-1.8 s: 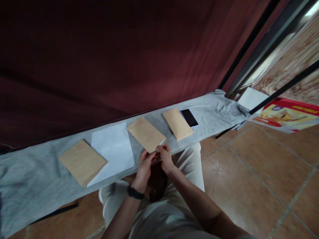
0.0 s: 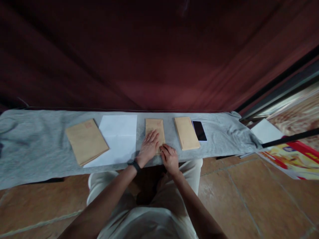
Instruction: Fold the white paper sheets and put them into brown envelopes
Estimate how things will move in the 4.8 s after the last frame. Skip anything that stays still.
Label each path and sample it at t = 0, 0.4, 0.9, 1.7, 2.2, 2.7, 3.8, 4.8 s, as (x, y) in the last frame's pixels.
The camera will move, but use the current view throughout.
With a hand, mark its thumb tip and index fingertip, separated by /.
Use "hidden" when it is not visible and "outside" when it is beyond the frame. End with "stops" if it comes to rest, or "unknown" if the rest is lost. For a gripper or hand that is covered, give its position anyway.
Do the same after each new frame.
left hand: (158, 143)/(159, 135) (161, 134)/(161, 127) (161, 133)/(162, 126) (161, 143)/(161, 135) (157, 134)/(156, 127) (155, 156)/(158, 147) (151, 155)/(155, 152) (153, 163)/(155, 152)
right hand: (162, 153)/(160, 148) (162, 153)/(159, 148) (163, 153)/(159, 147) (163, 155)/(159, 147) (163, 154)/(159, 148) (163, 154)/(160, 148) (163, 151)/(161, 150) (161, 160)/(159, 151)

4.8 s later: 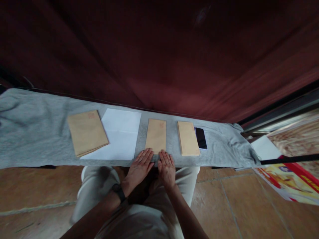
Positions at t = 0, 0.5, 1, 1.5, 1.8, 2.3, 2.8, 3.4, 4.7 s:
brown envelope: (156, 136) (156, 136) (156, 136) (156, 136) (156, 136) (162, 129) (156, 139) (154, 136) (155, 136)
left hand: (152, 164)/(154, 153) (157, 163)/(162, 152) (147, 164)/(153, 153) (149, 159)/(150, 152) (148, 150)/(146, 142) (161, 151)/(161, 143) (148, 152)/(147, 142) (149, 147)/(152, 141) (156, 154)/(161, 145)
right hand: (160, 162)/(159, 153) (161, 162)/(159, 153) (152, 162)/(151, 153) (158, 161)/(157, 152) (158, 161)/(157, 152) (163, 150)/(160, 153) (155, 156)/(153, 158) (152, 163)/(150, 153) (155, 164)/(151, 155)

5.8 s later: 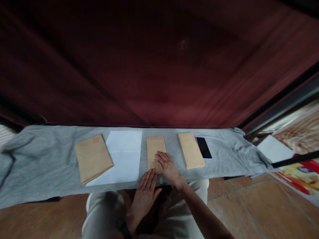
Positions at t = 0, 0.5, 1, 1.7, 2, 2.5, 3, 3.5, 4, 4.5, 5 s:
brown envelope: (157, 153) (157, 154) (157, 154) (156, 152) (156, 152) (159, 153) (158, 154) (159, 151) (158, 152) (158, 148) (159, 142)
left hand: (160, 188)/(157, 174) (160, 185)/(156, 172) (147, 181)/(155, 171) (143, 178)/(153, 169) (140, 177)/(150, 169) (151, 171)/(155, 166) (163, 150)/(165, 143) (158, 162)/(162, 154) (147, 179)/(154, 171) (154, 170)/(160, 162) (155, 155)/(152, 159)
right hand: (158, 163)/(155, 155) (159, 145)/(160, 140) (153, 145)/(154, 139) (162, 165)/(163, 156) (160, 167)/(161, 157) (152, 185)/(154, 171) (154, 184)/(154, 171) (152, 185)/(153, 171) (166, 177)/(166, 167) (167, 165)/(166, 160) (165, 162)/(161, 164)

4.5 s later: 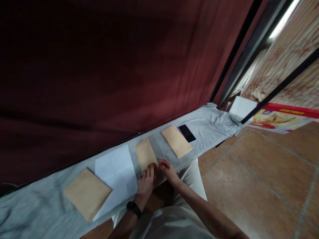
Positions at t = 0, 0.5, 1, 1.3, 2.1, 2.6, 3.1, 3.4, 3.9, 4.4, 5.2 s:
brown envelope: (147, 155) (143, 152) (150, 160) stops
left hand: (150, 175)/(153, 166) (143, 165)/(143, 169) (149, 175)/(146, 177) (148, 175)/(146, 177) (148, 173)/(149, 172) (160, 174)/(159, 172) (154, 174)/(150, 170) (149, 175)/(143, 167) (157, 181)/(163, 169) (159, 175)/(162, 166) (150, 157)/(153, 150)
right hand: (159, 166)/(157, 162) (153, 167)/(152, 169) (157, 172)/(160, 176) (160, 173)/(161, 176) (160, 176)/(153, 169) (162, 170)/(162, 170) (164, 169)/(164, 172) (161, 175)/(158, 174) (161, 183)/(155, 177) (162, 183)/(157, 177) (162, 182)/(155, 174)

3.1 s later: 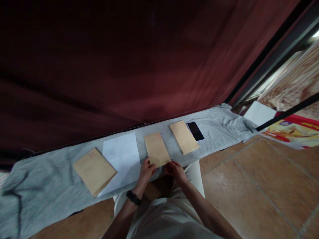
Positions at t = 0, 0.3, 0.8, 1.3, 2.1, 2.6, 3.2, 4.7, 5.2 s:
brown envelope: (157, 149) (156, 148) (156, 148) (156, 148) (156, 149) (156, 149) (154, 151) (183, 135) (183, 136)
left hand: (158, 164)/(154, 160) (153, 165)/(147, 156) (160, 171)/(167, 162) (162, 166)/(167, 158) (156, 148)/(159, 141) (154, 150)/(154, 143) (152, 166)/(150, 158) (184, 150)/(179, 141) unknown
right hand: (169, 162)/(168, 165) (165, 167)/(162, 165) (163, 174)/(158, 167) (164, 175)/(160, 168) (165, 174)/(159, 165) (166, 170)/(161, 161) (168, 160)/(165, 155) (198, 146)/(196, 143) (197, 146)/(195, 141)

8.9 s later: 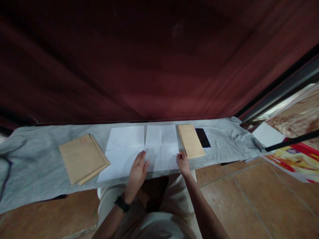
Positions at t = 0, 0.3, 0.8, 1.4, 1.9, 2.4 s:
left hand: (148, 163)/(147, 153) (143, 162)/(144, 153) (145, 154)/(148, 148) (150, 156)/(151, 148) (165, 148)/(166, 140) (155, 138)/(153, 131)
right hand: (179, 155)/(177, 156) (179, 154)/(178, 154) (180, 154)/(178, 154) (176, 153)/(176, 148) (166, 156)/(167, 148) (167, 155)/(167, 146)

